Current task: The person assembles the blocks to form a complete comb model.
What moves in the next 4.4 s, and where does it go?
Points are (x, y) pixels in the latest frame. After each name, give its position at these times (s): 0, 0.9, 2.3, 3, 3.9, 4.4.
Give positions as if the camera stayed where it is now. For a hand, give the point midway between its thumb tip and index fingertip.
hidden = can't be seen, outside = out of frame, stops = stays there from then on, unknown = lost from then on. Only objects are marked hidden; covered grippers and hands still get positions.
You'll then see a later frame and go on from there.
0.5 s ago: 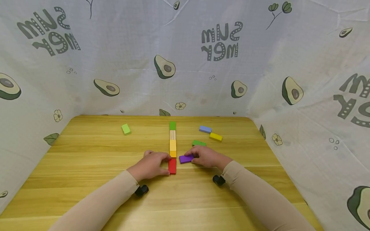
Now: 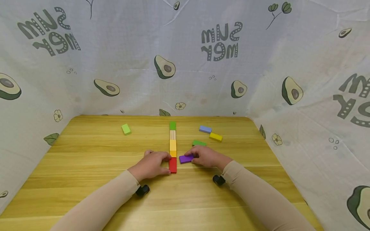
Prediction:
left hand: (177, 168) (178, 167) (175, 164) (143, 132) (129, 131) (130, 131)

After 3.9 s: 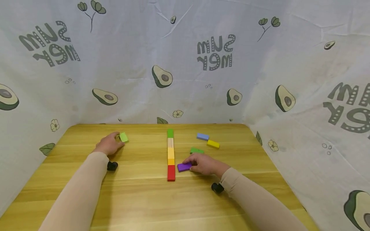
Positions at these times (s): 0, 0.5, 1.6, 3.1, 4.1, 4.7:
light green block: (124, 137) (124, 138) (124, 138) (123, 138) (158, 184) (168, 192)
left hand: (127, 138) (127, 138) (127, 139) (127, 139) (163, 186) (173, 195)

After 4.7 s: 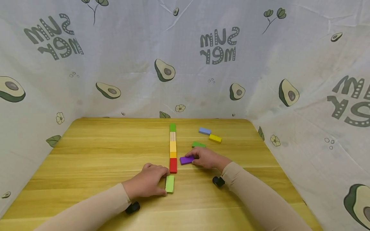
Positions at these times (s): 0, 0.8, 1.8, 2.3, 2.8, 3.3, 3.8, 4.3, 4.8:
left hand: (175, 187) (178, 185) (178, 184) (179, 175) (181, 166) stops

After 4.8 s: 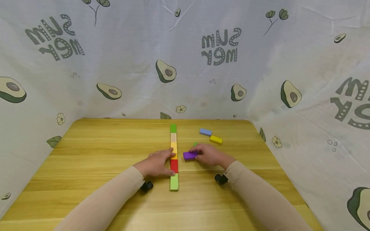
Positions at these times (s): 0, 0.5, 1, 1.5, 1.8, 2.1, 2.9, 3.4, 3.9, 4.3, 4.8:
purple block: (190, 155) (192, 140) (188, 127) (184, 127) stops
right hand: (199, 156) (200, 141) (196, 128) (193, 126) stops

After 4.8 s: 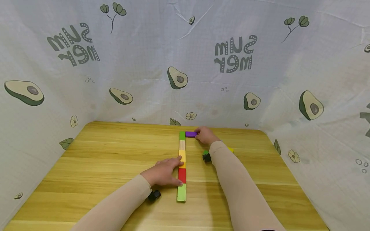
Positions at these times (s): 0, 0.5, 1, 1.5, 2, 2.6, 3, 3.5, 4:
right hand: (202, 135) (202, 135) (209, 130) (232, 139) (239, 152) stops

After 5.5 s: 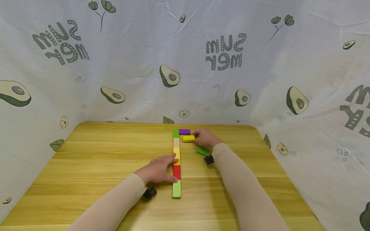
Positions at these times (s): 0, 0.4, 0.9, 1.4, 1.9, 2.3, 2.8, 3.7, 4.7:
right hand: (200, 140) (197, 140) (196, 140) (195, 140) (195, 140) (197, 140) (204, 145) (211, 154) (212, 154)

